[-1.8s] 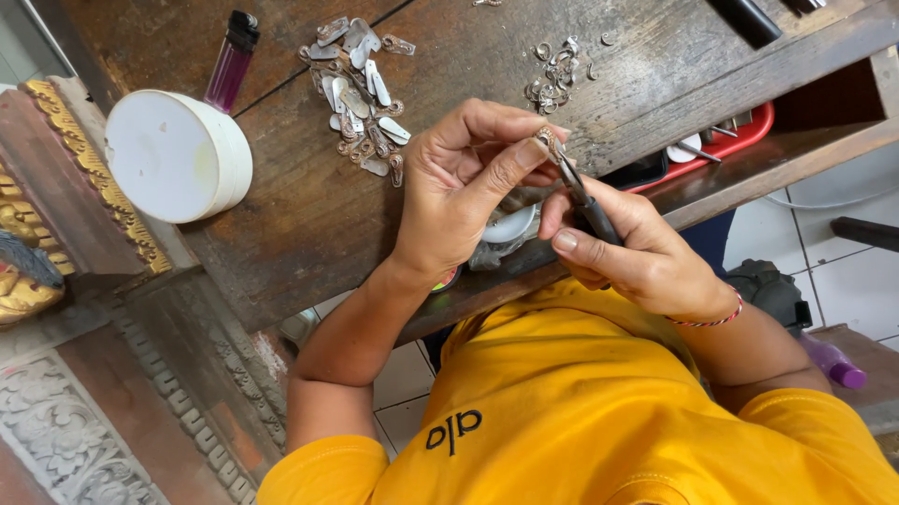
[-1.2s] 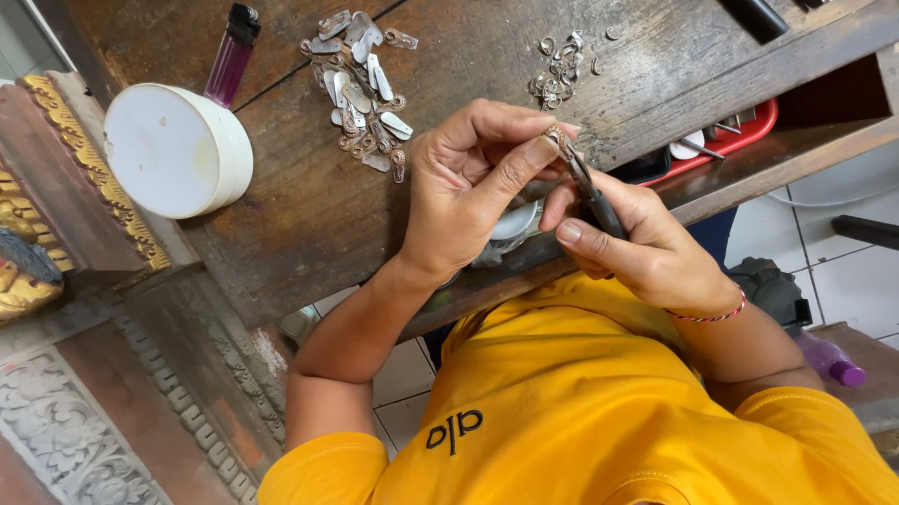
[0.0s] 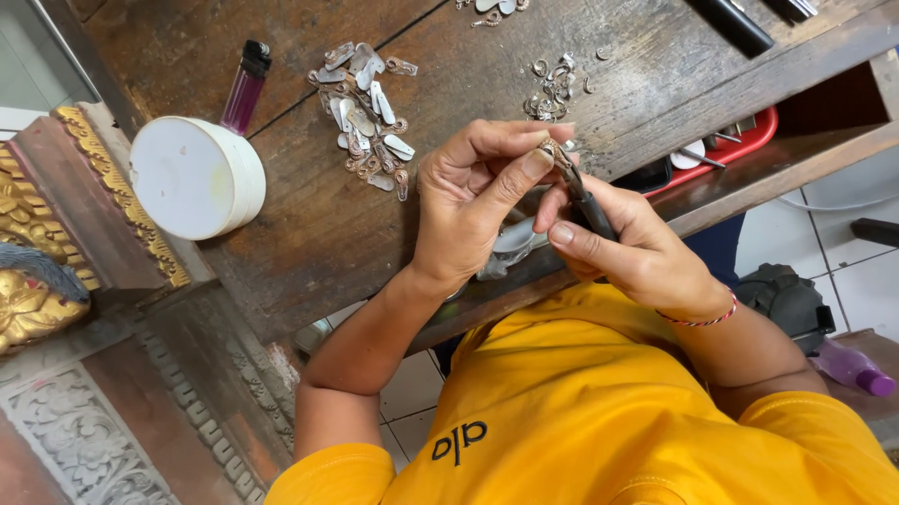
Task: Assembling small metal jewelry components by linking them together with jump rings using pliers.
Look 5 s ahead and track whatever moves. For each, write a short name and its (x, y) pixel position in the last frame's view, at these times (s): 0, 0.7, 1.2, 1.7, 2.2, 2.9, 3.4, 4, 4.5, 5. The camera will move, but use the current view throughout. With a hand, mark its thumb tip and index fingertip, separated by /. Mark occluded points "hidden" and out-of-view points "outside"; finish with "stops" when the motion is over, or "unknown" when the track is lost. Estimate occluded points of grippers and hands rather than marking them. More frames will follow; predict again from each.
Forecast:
black-handled pliers: (589, 206) (596, 209) (593, 203) (596, 208) (596, 202) (595, 200) (596, 198) (601, 193) stops
small linked metal jewelry piece: (549, 147) (561, 157) (559, 159) (564, 169) (564, 159) (560, 160) (558, 159) (562, 155) stops
left hand: (540, 161)/(541, 148) (553, 172)/(552, 160) (552, 176)/(554, 141) (555, 188)/(562, 157) (552, 176)/(556, 149) (549, 180)/(557, 151) (541, 169)/(552, 142) (549, 170)/(560, 147) (545, 160)/(554, 139) (547, 162)/(556, 140)
right hand: (553, 230)/(541, 228) (562, 237)/(549, 234) (580, 203)/(572, 186) (588, 206)/(579, 179) (595, 206)/(575, 169) (587, 194)/(578, 172) (592, 198)/(577, 173) (592, 189)/(578, 165) (593, 190)/(579, 162) (592, 187)/(585, 157)

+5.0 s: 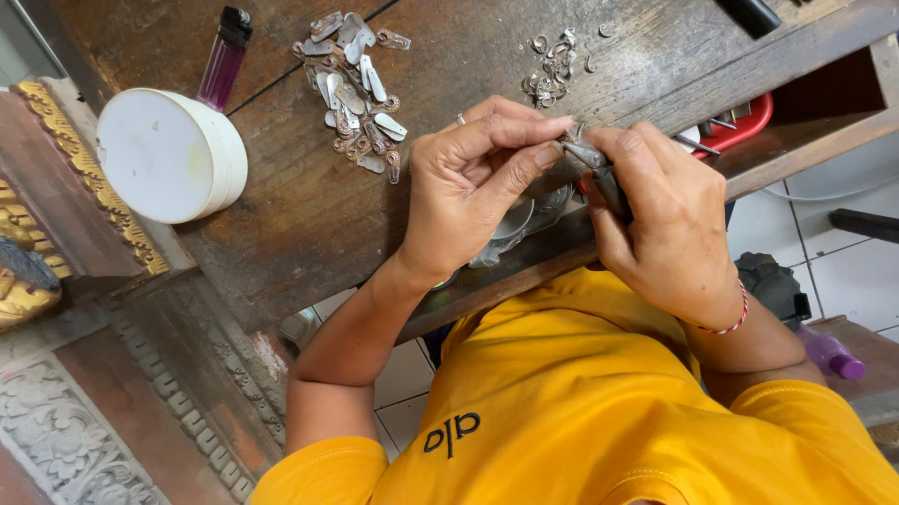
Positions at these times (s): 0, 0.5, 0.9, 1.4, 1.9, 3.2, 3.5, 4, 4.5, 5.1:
black-handled pliers: (607, 180) (605, 180) (603, 180) (599, 179) (586, 187) (595, 197) stops
small linked metal jewelry piece: (567, 139) (567, 137) (566, 135) (561, 132) (547, 141) (553, 156) (553, 159) (553, 145) (551, 146) (558, 141)
left hand: (553, 151)/(563, 127) (554, 152)/(565, 131) (553, 152)/(566, 129) (551, 150)/(559, 114) (529, 158)/(523, 165) (532, 170)/(517, 176) (534, 173)/(518, 178) (538, 159)/(545, 164) (541, 159)/(555, 155) (557, 166)/(540, 129)
right hand: (596, 178)/(590, 146) (595, 182)/(589, 146) (596, 182)/(587, 138) (604, 188)/(583, 132) (552, 221)/(548, 200) (558, 225)/(548, 210) (559, 229)/(551, 215) (559, 218)/(549, 192) (558, 226)/(550, 214) (556, 217)/(547, 196)

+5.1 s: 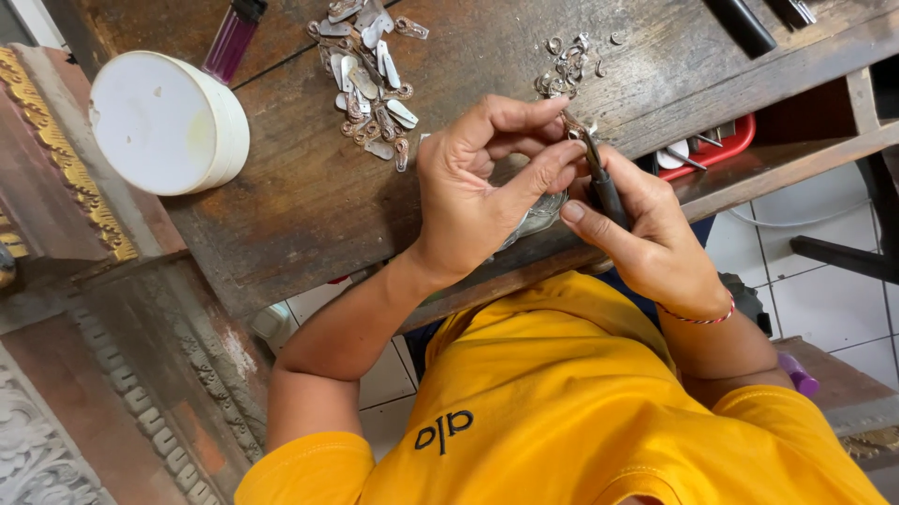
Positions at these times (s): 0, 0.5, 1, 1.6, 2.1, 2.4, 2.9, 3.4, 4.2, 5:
black-handled pliers: (604, 187) (605, 188) (603, 186) (604, 189) (602, 189) (604, 194) (605, 195) (606, 193) (598, 190) (582, 172)
small linked metal jewelry piece: (575, 129) (577, 132) (575, 136) (572, 138) (574, 141) (579, 145) (579, 147) (579, 148) (576, 144) (524, 112)
left hand: (574, 152)/(562, 113) (573, 151)/(569, 109) (568, 151)/(574, 108) (569, 151)/(578, 110) (571, 155)/(580, 119) (574, 161)/(577, 122) (578, 168)/(571, 128) (575, 171)/(572, 131) (572, 167)/(565, 127) (508, 100)/(539, 116)
right hand: (566, 205)/(557, 185) (568, 212)/(562, 205) (570, 212)/(550, 184) (569, 210)/(560, 205) (571, 217)/(556, 210) (572, 222)/(562, 219) (576, 224)/(564, 221) (574, 223)/(559, 216) (561, 214)/(552, 213) (569, 162)/(565, 122)

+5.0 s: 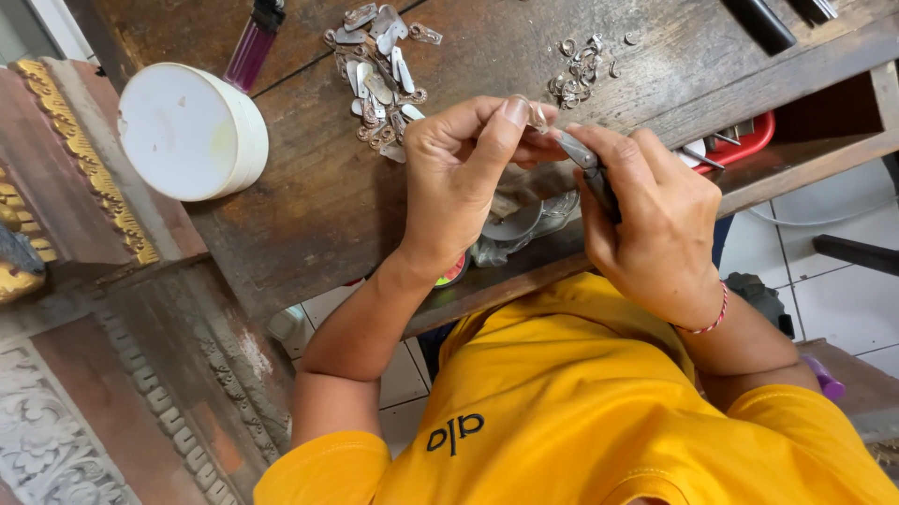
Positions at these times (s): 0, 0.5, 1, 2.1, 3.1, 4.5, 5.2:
black-handled pliers: (596, 177) (592, 175) (591, 178) (588, 175) (595, 172) (594, 181) (592, 195)
small linked metal jewelry piece: (537, 118) (546, 121) (555, 124) (548, 131) (544, 126) (552, 139) (541, 118)
left hand: (521, 107)/(552, 122) (535, 116)/(558, 130) (538, 112)/(568, 125) (539, 111)/(556, 124) (538, 107)/(556, 117) (548, 118)/(563, 133) (531, 101)/(554, 95)
right hand: (582, 167)/(579, 127) (579, 169)/(577, 132) (577, 174)/(577, 139) (579, 177)/(572, 146) (588, 180)/(576, 144) (602, 195)/(576, 166) (564, 216)/(544, 207)

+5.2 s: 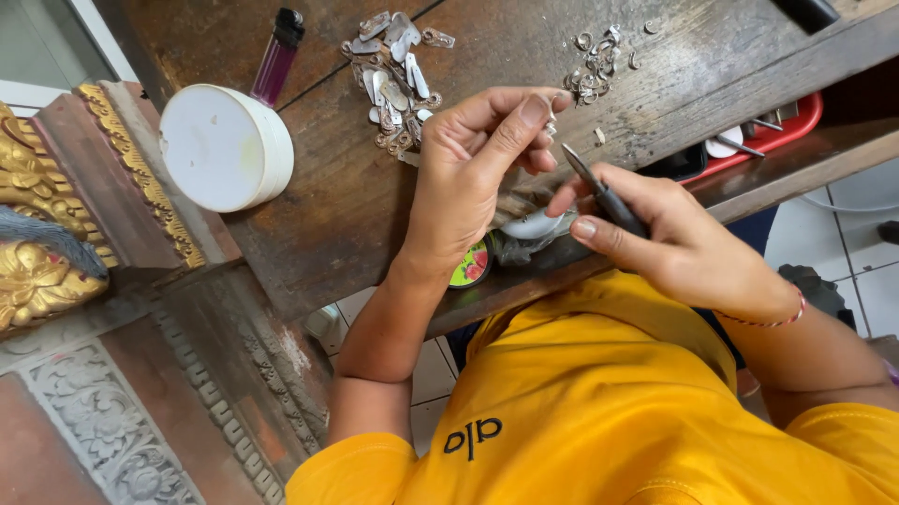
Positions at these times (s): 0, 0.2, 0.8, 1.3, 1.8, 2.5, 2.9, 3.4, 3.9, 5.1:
black-handled pliers: (607, 198) (654, 145) (603, 193) (668, 108) (597, 186) (671, 75) (671, 115) (656, 123) (657, 113) (617, 177)
small linked metal jewelry piece: (551, 123) (574, 115) (558, 126) (592, 136) (555, 131) (565, 110) (584, 121) (580, 134) (553, 114) (565, 116)
left hand: (539, 108)/(564, 99) (558, 122)/(575, 99) (544, 114)/(564, 96) (567, 140)/(583, 122) (541, 118)/(555, 102) (565, 136)/(562, 101) (581, 148)/(577, 108) (579, 156)/(557, 108) (555, 130)/(543, 82) (553, 137)/(559, 115)
right hand: (578, 220)/(559, 211) (601, 154)/(600, 107) (599, 165)/(580, 154) (606, 136)/(618, 137) (599, 174)/(591, 150) (632, 76)/(626, 54) (612, 110)/(604, 101) (612, 122)/(605, 127) (608, 118)/(623, 97) (580, 195)/(581, 176)

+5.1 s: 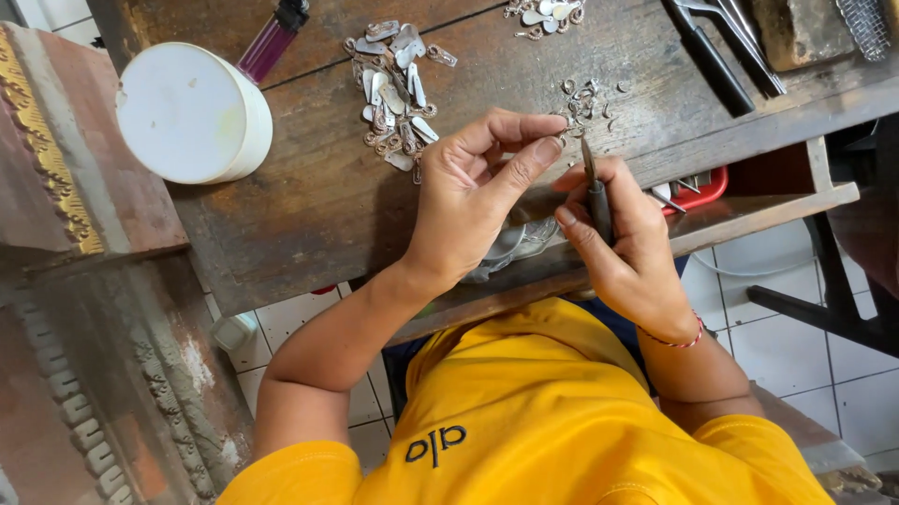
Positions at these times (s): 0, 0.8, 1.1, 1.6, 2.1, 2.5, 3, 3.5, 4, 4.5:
black-handled pliers: (597, 196) (593, 197) (598, 199) (599, 202) (598, 198) (601, 199) (602, 204) (594, 211) (617, 185) (611, 196)
small linked metal jewelry piece: (567, 133) (577, 151) (581, 152) (579, 158) (568, 146) (582, 157) (580, 155) (566, 150) (582, 163) (560, 143)
left hand: (554, 150)/(561, 131) (573, 170)/(575, 153) (576, 174)/(580, 157) (572, 172)/(579, 151) (563, 156)/(568, 133) (569, 160)/(573, 151) (566, 155)/(572, 142) (556, 143)/(566, 129) (577, 162)/(575, 164) (549, 134)/(552, 137)
right hand: (563, 209)/(565, 192) (560, 213)/(566, 201) (561, 214)/(567, 211) (561, 218)/(570, 217) (563, 216)/(573, 218) (569, 219)/(565, 205) (568, 223)/(570, 219) (562, 234)/(566, 228) (589, 177)/(592, 169) (593, 191)/(599, 171)

